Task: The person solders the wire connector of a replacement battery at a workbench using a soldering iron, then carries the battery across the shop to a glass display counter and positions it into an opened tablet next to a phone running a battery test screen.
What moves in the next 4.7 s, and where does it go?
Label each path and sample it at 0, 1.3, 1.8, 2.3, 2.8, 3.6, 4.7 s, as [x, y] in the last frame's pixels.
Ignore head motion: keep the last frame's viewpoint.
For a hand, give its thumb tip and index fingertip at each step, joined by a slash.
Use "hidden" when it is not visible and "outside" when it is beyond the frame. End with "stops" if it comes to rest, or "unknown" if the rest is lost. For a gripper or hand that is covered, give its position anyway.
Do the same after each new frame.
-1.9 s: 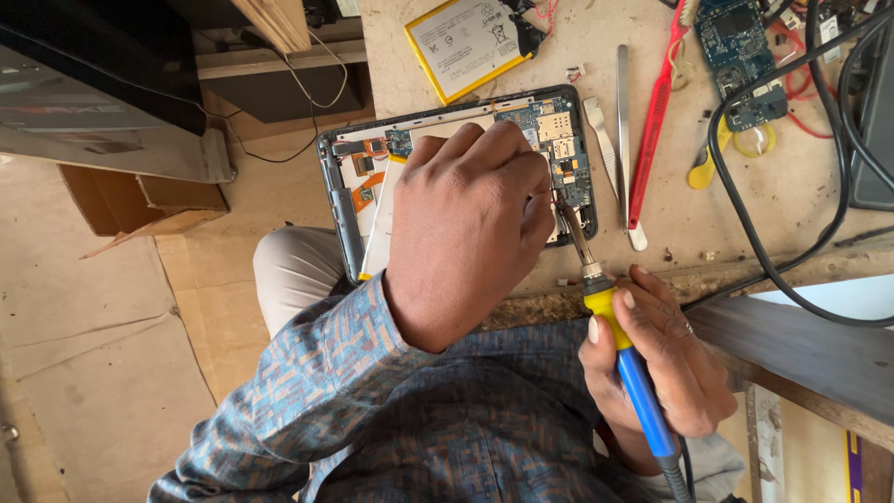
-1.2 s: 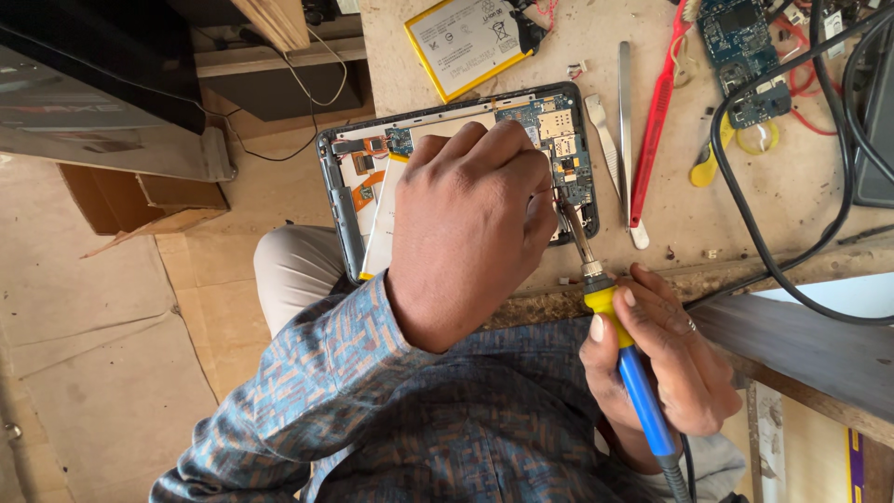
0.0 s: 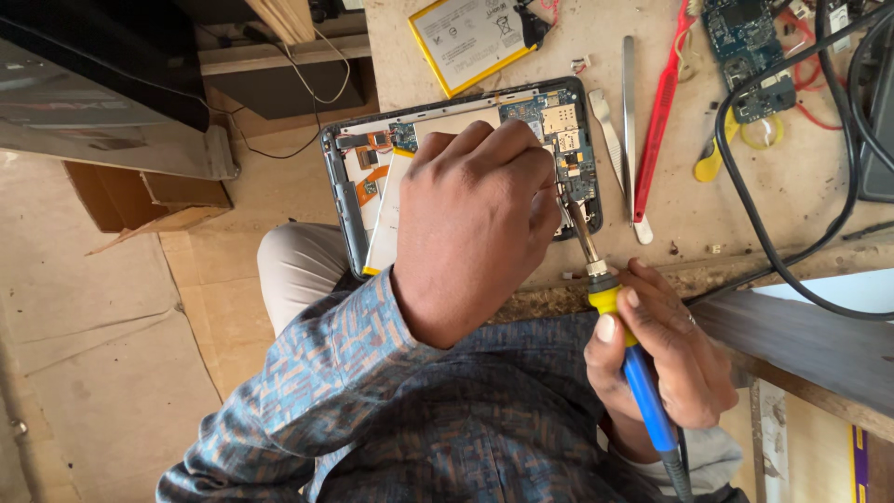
blue and yellow soldering iron: [613, 313] [635, 315] [626, 317] [604, 312] [619, 323] [639, 340] [628, 329]
left hand: [543, 192]/[539, 189] [567, 206]/[558, 204] [563, 204]/[559, 201] [547, 205]/[541, 202] [558, 214]/[551, 209] [540, 222]/[557, 199] [570, 206]/[550, 204]
right hand: [620, 306]/[632, 288] [645, 301]/[657, 296] [633, 306]/[649, 294] [606, 302]/[618, 292] [618, 314]/[632, 299] [641, 335]/[657, 314] [625, 319]/[641, 299]

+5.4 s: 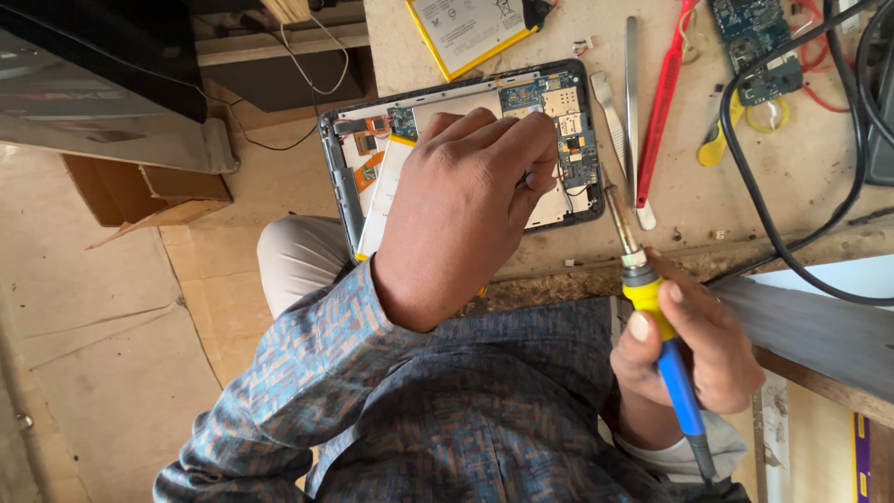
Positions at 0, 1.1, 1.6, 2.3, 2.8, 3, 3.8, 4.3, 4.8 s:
blue and yellow soldering iron: [650, 305] [662, 289] [643, 293] [647, 281] [637, 279] [638, 280] [638, 276] [632, 276] [643, 275]
left hand: [550, 170]/[529, 167] [528, 165]/[516, 159] [498, 187]/[511, 162] [503, 165]/[516, 151] [503, 166]/[516, 151] [501, 166]/[514, 151] [504, 167]/[512, 153] [498, 168]/[510, 150] [504, 168]/[514, 145]
right hand: [649, 312]/[670, 283] [638, 294]/[684, 256] [635, 294]/[664, 263] [636, 278]/[662, 244] [626, 268]/[651, 241] [626, 270]/[650, 239] [624, 262]/[653, 237] [619, 259]/[647, 237] [631, 267]/[664, 241]

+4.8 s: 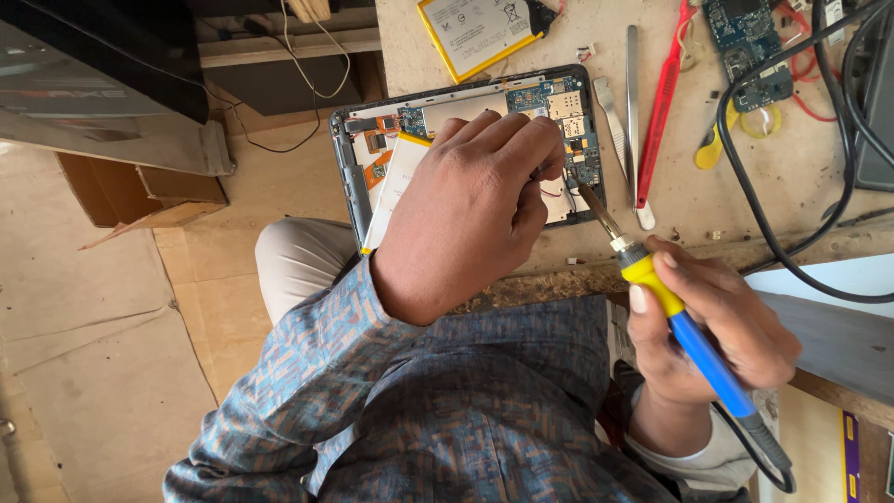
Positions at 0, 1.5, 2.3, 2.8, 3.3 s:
blue and yellow soldering iron: [654, 284] [749, 396] outside outside [651, 432]
white Celkon battery with yellow edges: [395, 190] [395, 190] [395, 190] [395, 190] [460, 275]
left hand: [530, 185]/[541, 166] [308, 284]/[259, 236] [670, 80]/[652, 48] [345, 247]/[323, 189] [363, 271]/[392, 227]
right hand: [643, 276]/[672, 253] [751, 423]/[797, 378] outside outside [514, 432]/[614, 456]

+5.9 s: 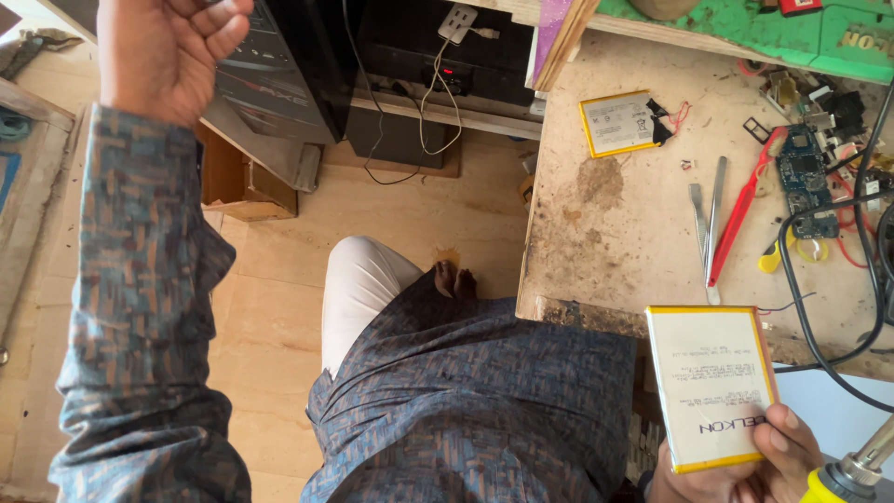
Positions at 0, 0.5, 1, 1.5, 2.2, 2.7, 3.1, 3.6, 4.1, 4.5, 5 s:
blue and yellow soldering iron: [833, 489] outside outside outside outside outside outside outside outside outside outside
white Celkon battery with yellow edges: [712, 386] [684, 388] [657, 439] [695, 445] [696, 444] [682, 444] [670, 449] [662, 446] [662, 447] [660, 447] [633, 413]
small white wire connector: [687, 163] [687, 163] [687, 163] hidden hidden [656, 233] [646, 241] stops
right hand: [735, 449]/[763, 428] [731, 447]/[783, 480] outside/[748, 476] outside/[774, 489] outside [704, 487]/outside outside outside/[750, 483] outside/[751, 480] outside/[740, 492] [661, 483]/[725, 493]

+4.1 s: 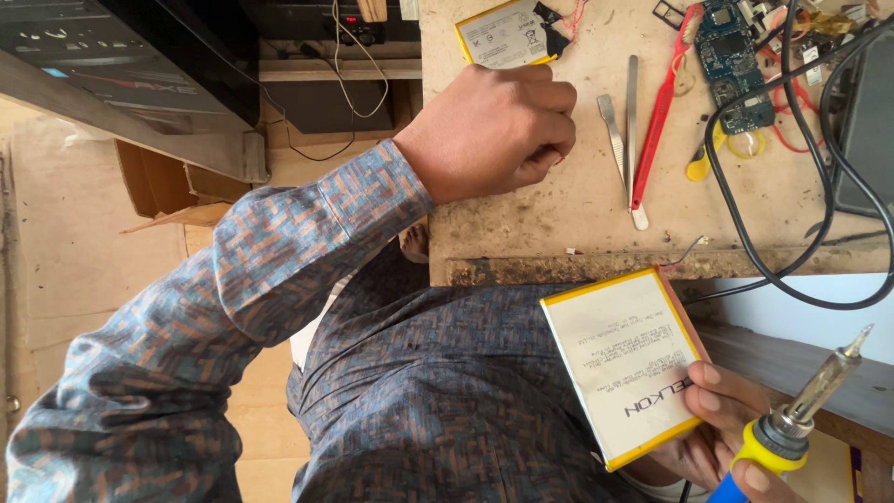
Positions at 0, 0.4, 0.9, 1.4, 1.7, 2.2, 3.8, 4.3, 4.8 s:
blue and yellow soldering iron: [764, 457] [767, 459] [695, 431] [606, 383] [675, 371] [714, 338] [828, 258] [752, 248] [650, 216]
white Celkon battery with yellow edges: [627, 366] [630, 366] [573, 341] [470, 269] [442, 227] [462, 201] [468, 188] stops
left hand: [547, 152]/[541, 150] [548, 159]/[541, 145] [503, 233]/[511, 219] [494, 216]/[514, 202] [490, 178]/[490, 165] [511, 166]/[487, 146] unknown
right hand: [720, 444]/[716, 382] [749, 453]/[711, 395] [608, 408]/[667, 408] [571, 378]/[589, 325] [616, 361]/[662, 367] [666, 344]/[704, 339] [883, 294]/[811, 251] [748, 255]/[781, 242] [643, 207]/[677, 206]

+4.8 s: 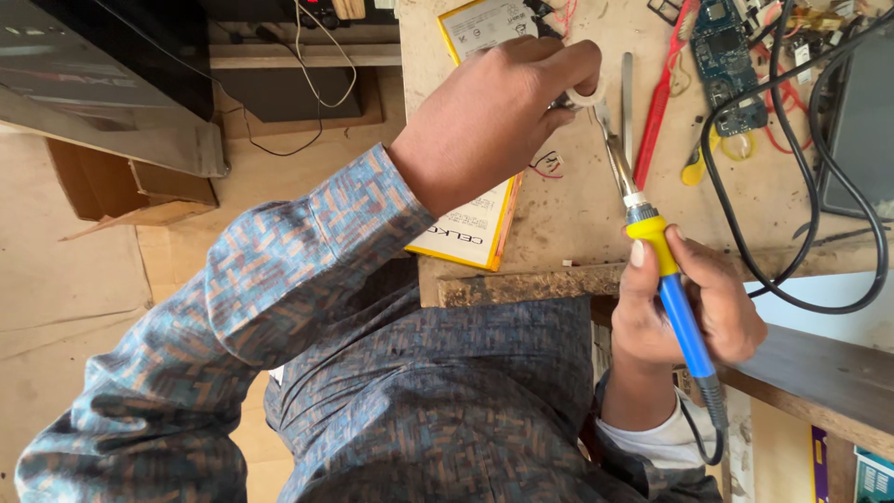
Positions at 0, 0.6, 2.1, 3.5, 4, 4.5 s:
blue and yellow soldering iron: [652, 243] [646, 236] [645, 229] [777, 258] [759, 261] [708, 272]
spool of solder wire: [576, 92] [579, 85] [579, 84] [590, 66] stops
left hand: [575, 120]/[574, 80] [574, 113]/[577, 74] [574, 108]/[575, 73] [561, 103]/[584, 8] [541, 186]/[546, 159] [550, 175]/[544, 163]
right hand: [646, 236]/[677, 233] [643, 228]/[677, 231] [638, 220]/[670, 221] [822, 275]/[783, 258] [796, 273]/[777, 260] [711, 286]/[727, 260]

